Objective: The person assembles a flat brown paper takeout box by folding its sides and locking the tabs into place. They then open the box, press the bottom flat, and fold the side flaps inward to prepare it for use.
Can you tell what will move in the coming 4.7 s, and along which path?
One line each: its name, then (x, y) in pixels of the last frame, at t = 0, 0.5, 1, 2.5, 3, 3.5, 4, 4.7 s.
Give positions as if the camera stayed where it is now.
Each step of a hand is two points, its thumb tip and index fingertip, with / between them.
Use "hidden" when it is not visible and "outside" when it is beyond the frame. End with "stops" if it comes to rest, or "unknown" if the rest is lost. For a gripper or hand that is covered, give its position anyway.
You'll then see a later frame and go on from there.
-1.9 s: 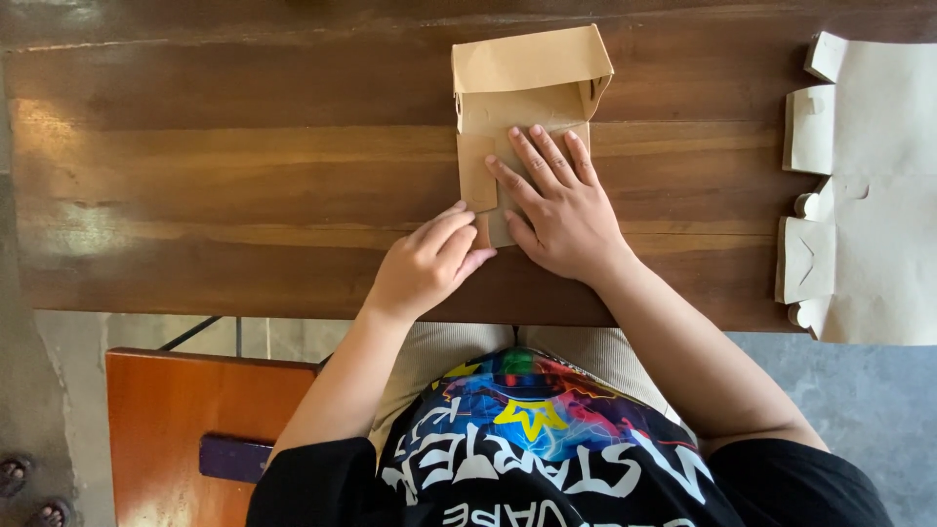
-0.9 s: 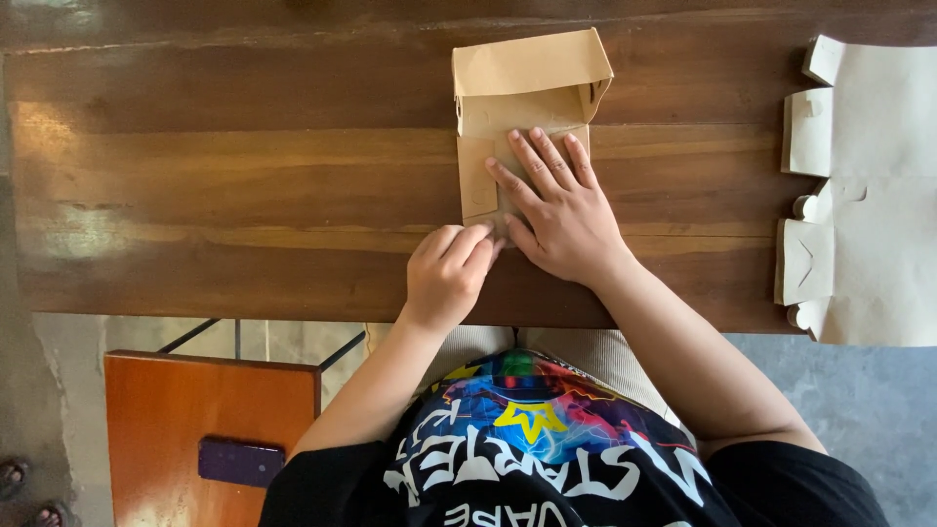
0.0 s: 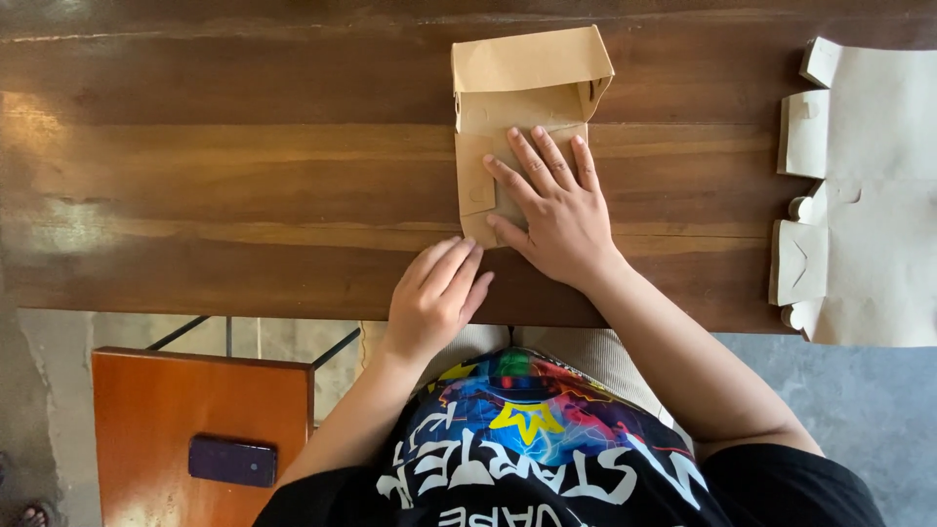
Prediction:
left hand: (491, 269)/(481, 250) (478, 252)/(473, 242) (475, 252)/(471, 245) (520, 320)/(480, 242) (530, 252)/(474, 174) (529, 294)/(473, 207) (528, 334)/(477, 240) (530, 282)/(472, 187)

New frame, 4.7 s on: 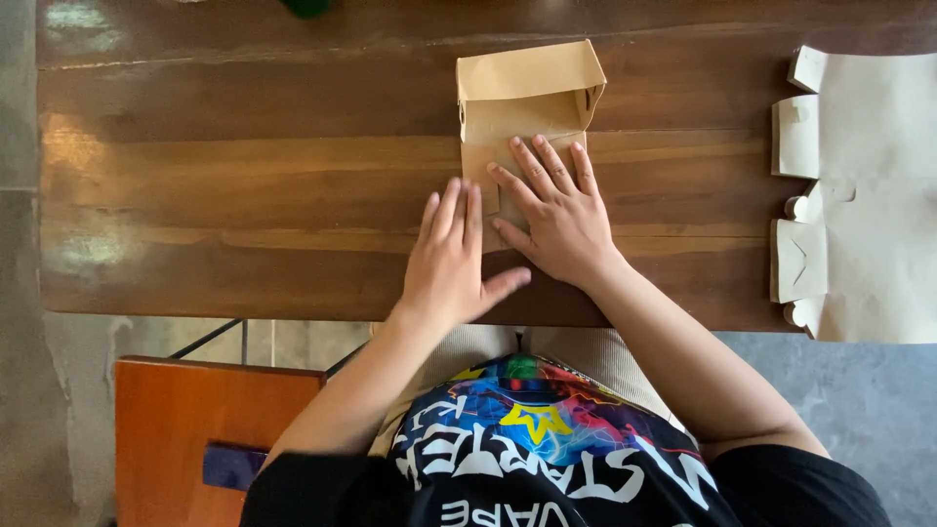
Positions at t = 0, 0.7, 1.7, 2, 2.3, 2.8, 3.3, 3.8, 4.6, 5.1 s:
left hand: (534, 281)/(478, 191) (529, 251)/(476, 167) (535, 298)/(480, 204) (532, 335)/(481, 241) (532, 255)/(476, 169) (537, 339)/(484, 247) (535, 261)/(476, 174) (538, 317)/(479, 225) (536, 323)/(481, 228) (538, 321)/(480, 217)

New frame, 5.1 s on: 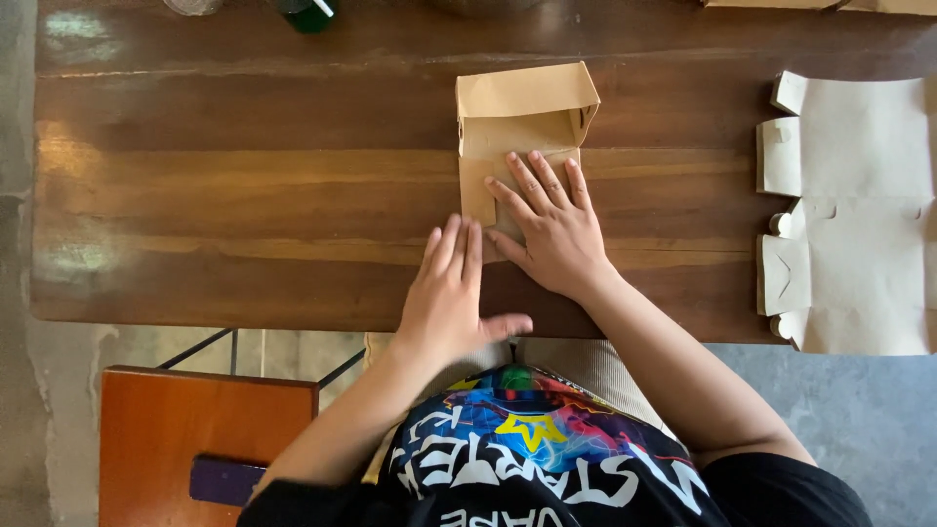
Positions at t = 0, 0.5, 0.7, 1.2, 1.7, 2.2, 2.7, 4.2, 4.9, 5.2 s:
left hand: (534, 329)/(477, 227) (532, 296)/(472, 196) (531, 267)/(471, 170) (533, 363)/(477, 254) (532, 307)/(477, 203) (528, 295)/(475, 203) (524, 346)/(478, 242) (528, 259)/(470, 171) (531, 295)/(473, 201) (531, 271)/(474, 178)

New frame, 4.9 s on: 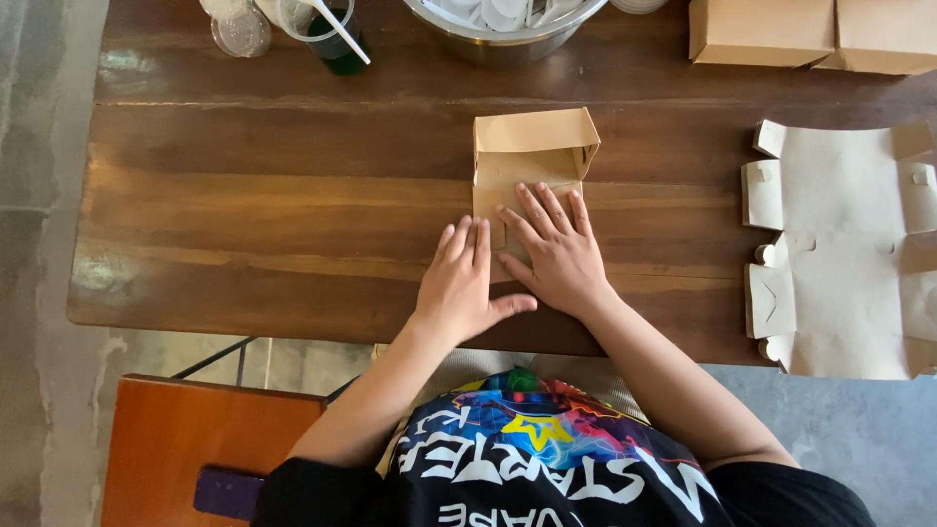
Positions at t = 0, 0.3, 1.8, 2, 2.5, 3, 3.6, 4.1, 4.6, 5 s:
brown paper takeout box: (531, 192) (531, 193) (531, 191) (530, 188) (532, 192) (546, 194) (552, 176) (549, 178) (554, 173) (553, 172)
left hand: (536, 312)/(485, 224) (537, 290)/(486, 204) (533, 360)/(491, 263) (519, 340)/(493, 265) (483, 293)/(513, 233) (501, 270)/(485, 244) (581, 239)/(564, 230) (599, 245)/(598, 216) (593, 225)/(603, 208) (592, 222)/(602, 206)
right hand: (501, 261)/(502, 211) (501, 262)/(502, 210) (499, 259)/(501, 210) (501, 257)/(505, 204) (584, 262)/(569, 215) (568, 286)/(599, 240) (582, 229)/(603, 238) (588, 221)/(602, 233) (619, 227)/(620, 210) (615, 225)/(612, 215)

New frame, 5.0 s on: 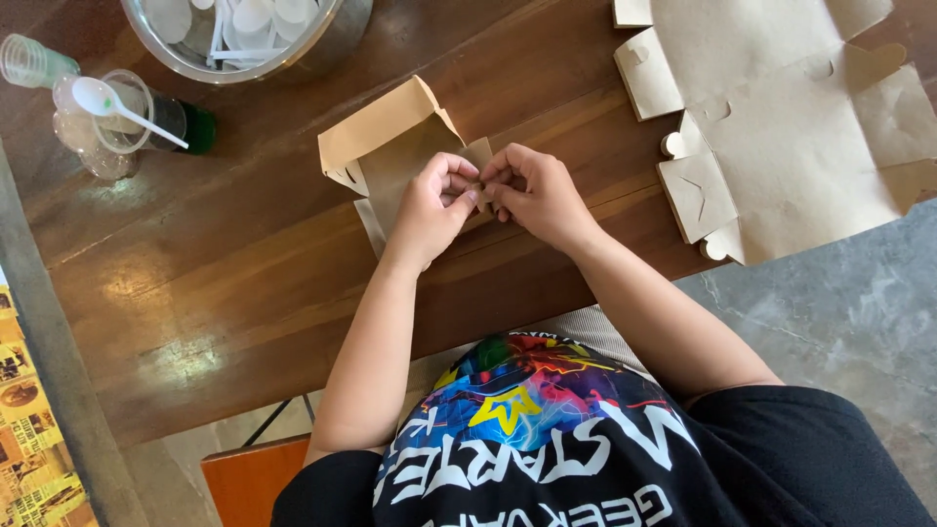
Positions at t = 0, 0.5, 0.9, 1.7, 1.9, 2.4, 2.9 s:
left hand: (473, 194)/(476, 173) (463, 198)/(473, 161) (479, 196)/(473, 156) (348, 239)/(343, 231) (376, 240)/(373, 243) (385, 233)/(393, 238) (384, 234)/(395, 243)
right hand: (492, 190)/(485, 180) (499, 182)/(485, 181) (492, 186)/(492, 180) (485, 188)/(484, 163) (484, 184)/(482, 155) (396, 248)/(392, 224) (413, 241)/(398, 217)

